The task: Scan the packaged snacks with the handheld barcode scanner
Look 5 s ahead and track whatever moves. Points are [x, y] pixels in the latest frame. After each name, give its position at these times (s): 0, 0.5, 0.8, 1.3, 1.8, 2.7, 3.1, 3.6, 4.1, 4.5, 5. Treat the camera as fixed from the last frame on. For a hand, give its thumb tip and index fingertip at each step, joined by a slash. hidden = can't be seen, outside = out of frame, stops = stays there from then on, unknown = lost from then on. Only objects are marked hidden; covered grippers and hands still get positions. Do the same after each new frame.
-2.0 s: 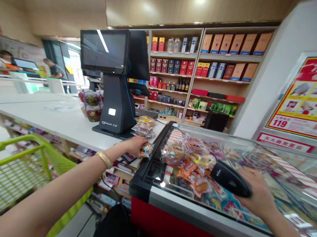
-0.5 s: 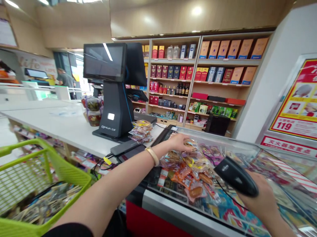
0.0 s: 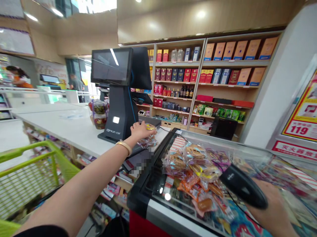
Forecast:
black handheld barcode scanner: [242, 186] [238, 184] [240, 179] [229, 160] [245, 166] [243, 179] [244, 185] [232, 191] [247, 191] [259, 200] [249, 199]
clear and yellow cake packet: [149, 128] [149, 127] [157, 126] [188, 143] [193, 141] [195, 147] [195, 147] [195, 147] hidden hidden hidden
clear and blue cookie packet: hidden hidden hidden [150, 133] [150, 133] [150, 131] [163, 132] [186, 154] [190, 135] [195, 143] [195, 145]
left hand: [155, 131]/[143, 122] [150, 133]/[145, 121] [156, 134]/[157, 119] [180, 152]/[191, 136] [194, 150]/[188, 133] [153, 136]/[147, 127] [159, 140]/[160, 123] [177, 162]/[186, 141] [187, 141]/[182, 128] [195, 150]/[190, 134] [155, 136]/[145, 127]
right hand: [243, 192]/[243, 184] [240, 189]/[237, 181] [241, 185]/[239, 177] [228, 168]/[229, 167] [242, 174]/[243, 170] [242, 185]/[246, 177] [246, 190]/[245, 189] [235, 196]/[234, 190] [251, 198]/[249, 194] [258, 206]/[257, 195] [250, 206]/[248, 194]

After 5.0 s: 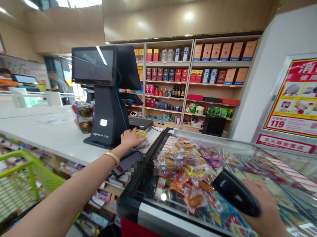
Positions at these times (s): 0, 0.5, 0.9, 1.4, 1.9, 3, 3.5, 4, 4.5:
black handheld barcode scanner: [235, 192] [232, 193] [220, 193] [196, 180] [242, 224] outside outside outside outside
clear and yellow cake packet: [140, 134] [138, 133] [152, 141] [170, 170] [179, 199] stops
clear and purple snack packet: hidden hidden hidden [138, 139] [138, 139] [136, 138] [131, 153] [180, 203] [194, 202]
left hand: [146, 138]/[136, 129] [139, 138]/[135, 123] [148, 150]/[151, 128] [161, 179]/[172, 152] [164, 207]/[180, 187] [134, 136]/[129, 138] [130, 159]/[123, 158] [170, 214]/[163, 208] [191, 205]/[186, 194]
right hand: [236, 199]/[234, 188] [233, 198]/[231, 188] [222, 197]/[220, 188] [198, 191]/[201, 181] [249, 226]/[244, 215] outside/[238, 232] outside outside outside

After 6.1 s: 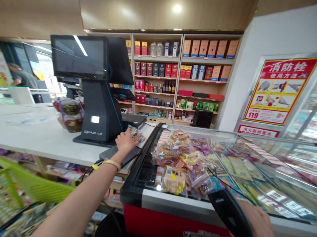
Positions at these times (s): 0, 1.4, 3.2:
black handheld barcode scanner: [230, 213] [225, 199] [224, 209]
clear and blue cookie packet: [136, 135] [171, 170] [175, 178]
left hand: [137, 141]/[129, 130] [176, 177]/[159, 160] [142, 139]/[134, 133]
right hand: [229, 220]/[231, 206] [228, 206]/[228, 198] [225, 214]/[225, 203]

